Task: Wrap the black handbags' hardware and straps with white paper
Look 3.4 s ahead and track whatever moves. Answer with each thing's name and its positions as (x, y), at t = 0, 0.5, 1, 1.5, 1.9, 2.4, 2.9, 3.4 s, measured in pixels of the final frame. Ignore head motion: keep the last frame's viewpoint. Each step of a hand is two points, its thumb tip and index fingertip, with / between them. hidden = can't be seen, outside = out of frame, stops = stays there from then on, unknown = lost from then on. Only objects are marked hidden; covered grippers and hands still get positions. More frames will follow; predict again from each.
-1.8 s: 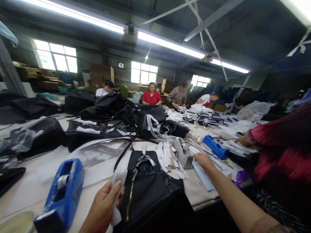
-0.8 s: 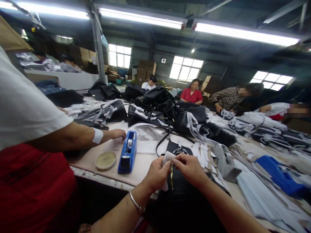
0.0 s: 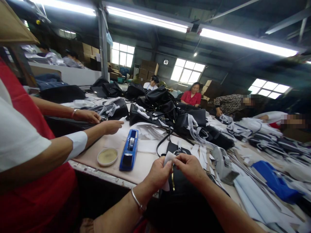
white wrapping paper piece: (169, 165) (169, 165) (167, 168) (165, 169) (167, 169) (170, 168) (172, 170) (179, 161)
left hand: (173, 161)/(173, 166) (173, 162)/(173, 167) (173, 161)/(172, 165) (169, 162)/(172, 169) (170, 163)/(174, 170) (168, 164)/(174, 170) (169, 172)/(173, 176) (171, 177)/(173, 164)
right hand: (173, 159)/(175, 166) (174, 160)/(175, 159) (175, 161)/(171, 163) (171, 161)/(168, 158) (173, 159)/(170, 160) (175, 157)/(174, 159) (175, 171)/(172, 171) (173, 164)/(176, 169)

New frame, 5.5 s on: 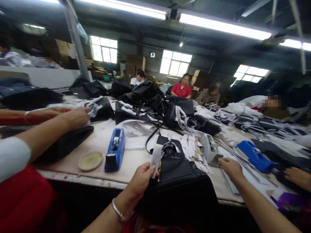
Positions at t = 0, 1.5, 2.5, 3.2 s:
black handbag with gold zipper: (179, 183) (179, 183) (179, 183) (170, 170)
white wrapping paper piece: (156, 159) (151, 160) (152, 160) (146, 166)
left hand: (157, 165)/(159, 170) (151, 168)/(154, 172) (150, 165)/(156, 160) (147, 165)/(144, 161)

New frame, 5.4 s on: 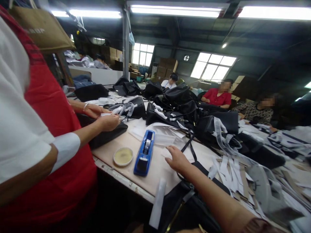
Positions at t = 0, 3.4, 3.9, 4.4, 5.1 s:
white wrapping paper piece: (168, 153) outside outside outside outside
left hand: (195, 224)/(204, 220) outside unknown

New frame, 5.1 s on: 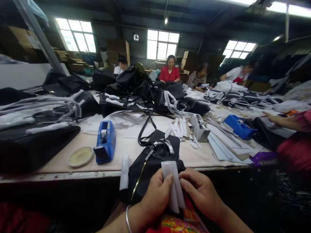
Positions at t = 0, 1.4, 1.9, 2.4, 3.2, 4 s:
white wrapping paper piece: (173, 185) (177, 174) (178, 173) (180, 172) (180, 175) (171, 182)
left hand: (174, 175)/(176, 172) (181, 171)/(178, 184) unknown
right hand: (180, 177)/(178, 181) (208, 126)/(207, 130) (208, 126)/(208, 128) (205, 136)/(207, 137) (180, 173)/(186, 186) (176, 173)/(174, 176)

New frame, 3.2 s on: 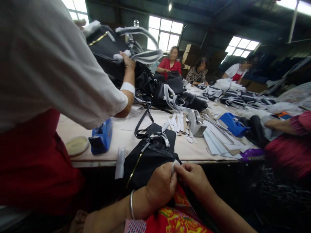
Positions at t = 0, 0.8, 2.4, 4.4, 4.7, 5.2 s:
white wrapping paper piece: (175, 166) (166, 173) (175, 177) (173, 169) (174, 170) (174, 166)
left hand: (175, 173)/(179, 175) (170, 161)/(172, 168) (172, 181)/(173, 188) (175, 179)/(171, 188) (174, 179)/(174, 186) (172, 189)/(173, 167)
right hand: (175, 165)/(180, 177) (171, 165)/(169, 167) (181, 169)/(177, 171) (201, 124)/(200, 128) (181, 168)/(185, 178) (171, 177)/(177, 189)

